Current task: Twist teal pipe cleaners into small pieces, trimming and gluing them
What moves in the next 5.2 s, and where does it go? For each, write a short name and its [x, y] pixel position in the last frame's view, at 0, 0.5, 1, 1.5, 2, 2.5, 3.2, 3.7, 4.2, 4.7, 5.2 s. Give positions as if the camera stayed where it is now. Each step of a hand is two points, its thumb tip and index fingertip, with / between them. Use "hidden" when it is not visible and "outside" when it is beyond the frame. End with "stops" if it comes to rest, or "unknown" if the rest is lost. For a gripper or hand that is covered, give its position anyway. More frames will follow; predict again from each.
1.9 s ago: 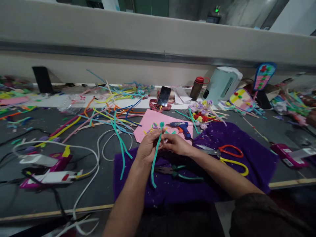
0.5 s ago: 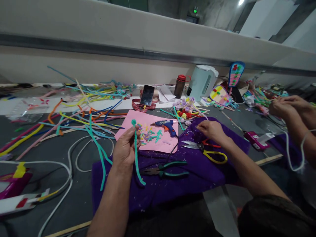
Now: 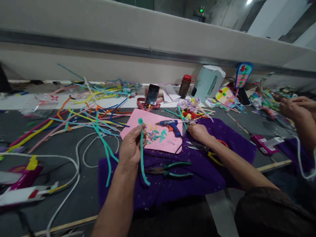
long teal pipe cleaner with curled tip: [142, 153] [140, 154] [141, 154] [141, 154] [141, 155] [140, 155] [147, 155] [148, 154] [149, 154] [145, 153] [140, 156]
left hand: [143, 128]/[144, 126] [142, 128]/[144, 126] [143, 128]/[144, 127] [142, 128]/[144, 127] [142, 128]/[145, 127] [141, 129]/[144, 127] [149, 130]/[152, 129] [153, 131]/[154, 131] [153, 132]/[156, 131] [149, 130]/[151, 130] [142, 129]/[146, 128]
right hand: [189, 129]/[190, 132] [190, 129]/[190, 130] [191, 128]/[189, 129] [189, 126]/[189, 128] [180, 130]/[180, 129] [165, 125]/[162, 125] [166, 130]/[165, 132] [172, 127]/[169, 128] [164, 131]/[159, 133] [170, 128]/[167, 128] [170, 132]/[167, 133]

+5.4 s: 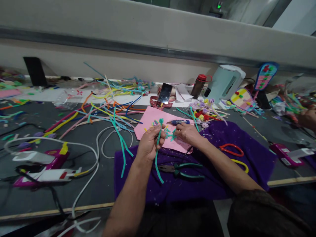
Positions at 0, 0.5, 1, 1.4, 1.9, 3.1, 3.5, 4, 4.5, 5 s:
long teal pipe cleaner with curled tip: [157, 152] [160, 152] [166, 153] [167, 159] [166, 159] [168, 154] [169, 155] [167, 157] [169, 155] [170, 155]
blue hot glue gun: [180, 122] [180, 122] [180, 122] [180, 122] [180, 122] [184, 124] [186, 122] [195, 118] [192, 130] [191, 133]
left hand: [162, 127]/[164, 126] [166, 128]/[167, 129] [172, 131]/[171, 133] [174, 133]/[173, 136] [176, 133]/[174, 138] [170, 130]/[170, 134] [171, 130]/[170, 135] [166, 128]/[168, 135] stops
right hand: [177, 134]/[178, 135] [180, 131]/[177, 131] [177, 133]/[176, 132] [176, 134]/[176, 134] [179, 133]/[179, 135] [190, 127]/[194, 130] [187, 127]/[189, 130] [193, 125]/[189, 124] [191, 144]/[186, 140] [191, 146]/[187, 147]

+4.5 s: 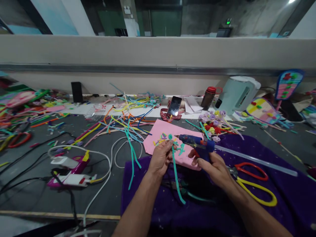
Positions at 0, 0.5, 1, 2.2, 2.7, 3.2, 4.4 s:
long teal pipe cleaner with curled tip: [175, 170] [177, 171] [177, 171] [177, 171] [175, 170] [175, 173] [164, 177]
blue hot glue gun: [200, 145] [199, 148] [198, 148] [198, 149] [201, 134] [188, 134] [188, 136]
small twisted teal pipe cleaner piece: [182, 149] [182, 149] [182, 149] [182, 149] [182, 149] [182, 149] [189, 141]
left hand: [173, 141]/[175, 147] [174, 142]/[176, 149] [175, 142]/[176, 149] [175, 142]/[176, 149] [174, 141]/[175, 147] [176, 143]/[177, 149] [183, 149]/[185, 153]
right hand: [199, 160]/[193, 156] [199, 163]/[195, 164] [197, 163]/[195, 163] [197, 164]/[196, 164] [198, 142]/[198, 144] [191, 139]/[192, 140] [193, 140]/[192, 142]

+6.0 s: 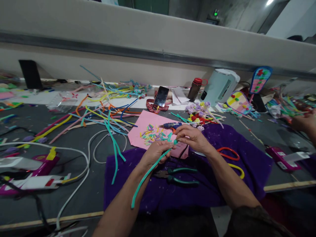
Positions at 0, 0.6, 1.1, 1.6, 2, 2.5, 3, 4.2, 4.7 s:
long teal pipe cleaner with curled tip: [150, 170] [158, 163] [165, 161] [166, 164] [167, 165] [167, 164] [171, 162] [161, 163] [161, 165]
blue hot glue gun: [174, 126] [174, 126] [174, 126] [174, 126] [174, 126] [174, 126] [174, 126] [191, 121] [191, 129]
small twisted teal pipe cleaner piece: [176, 141] hidden hidden hidden hidden hidden hidden [168, 139] [168, 139]
left hand: [174, 144]/[176, 149] [166, 137]/[169, 140] [166, 136]/[170, 134] [166, 137]/[167, 136] [166, 137]/[167, 137] [168, 138]/[169, 135] [167, 137]/[166, 138] [159, 132]/[162, 132] [160, 134]/[162, 135]
right hand: [179, 140]/[177, 141] [184, 129]/[181, 130] [166, 141]/[167, 147] [165, 143]/[167, 150] [165, 144]/[166, 150] [167, 142]/[167, 148] [170, 140]/[170, 146] [190, 125]/[188, 126] [189, 141]/[185, 135]

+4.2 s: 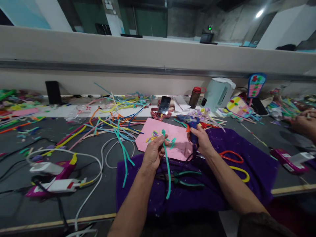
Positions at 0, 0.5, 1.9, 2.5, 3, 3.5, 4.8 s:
blue hot glue gun: [193, 126] [193, 132] [192, 137] [190, 137] [190, 137] [192, 135] [178, 135]
left hand: [165, 137]/[167, 136] [166, 138]/[167, 139] [169, 140]/[169, 142] [169, 139]/[169, 141] [169, 140]/[169, 141] [170, 140]/[169, 142] [163, 136]/[163, 137]
right hand: [192, 129]/[190, 130] [192, 143]/[188, 139] [190, 148]/[189, 150] [189, 149]/[192, 155] [189, 149]/[190, 154] [190, 148]/[189, 152] [185, 138]/[185, 136]

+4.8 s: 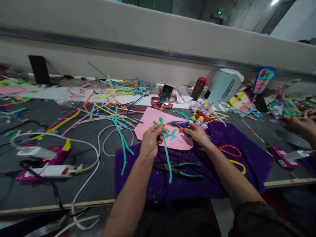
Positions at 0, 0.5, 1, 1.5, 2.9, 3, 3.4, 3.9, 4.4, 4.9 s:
long teal pipe cleaner with curled tip: [166, 151] [165, 150] [167, 152] [169, 154] [174, 162] [175, 162] [173, 164] [156, 161] [156, 165] [157, 166]
small twisted teal pipe cleaner piece: [173, 134] [173, 134] [173, 134] [173, 132] [176, 130] [177, 129] [175, 130] [181, 133] [183, 134] [183, 136]
left hand: [165, 126]/[164, 127] [164, 126]/[163, 127] [166, 126]/[166, 128] [168, 128]/[168, 131] [175, 132]/[175, 139] [175, 132]/[175, 140] [175, 133]/[174, 139] [178, 137]/[178, 142] [179, 139]/[179, 144] [180, 140]/[179, 145]
right hand: [186, 130]/[185, 128] [178, 129]/[175, 130] [175, 138]/[173, 138] [176, 130]/[175, 131] [178, 131]/[179, 135] [178, 130]/[179, 134] [179, 133]/[177, 131] [190, 129]/[189, 131] [187, 133]/[187, 135] [186, 135]/[187, 137]

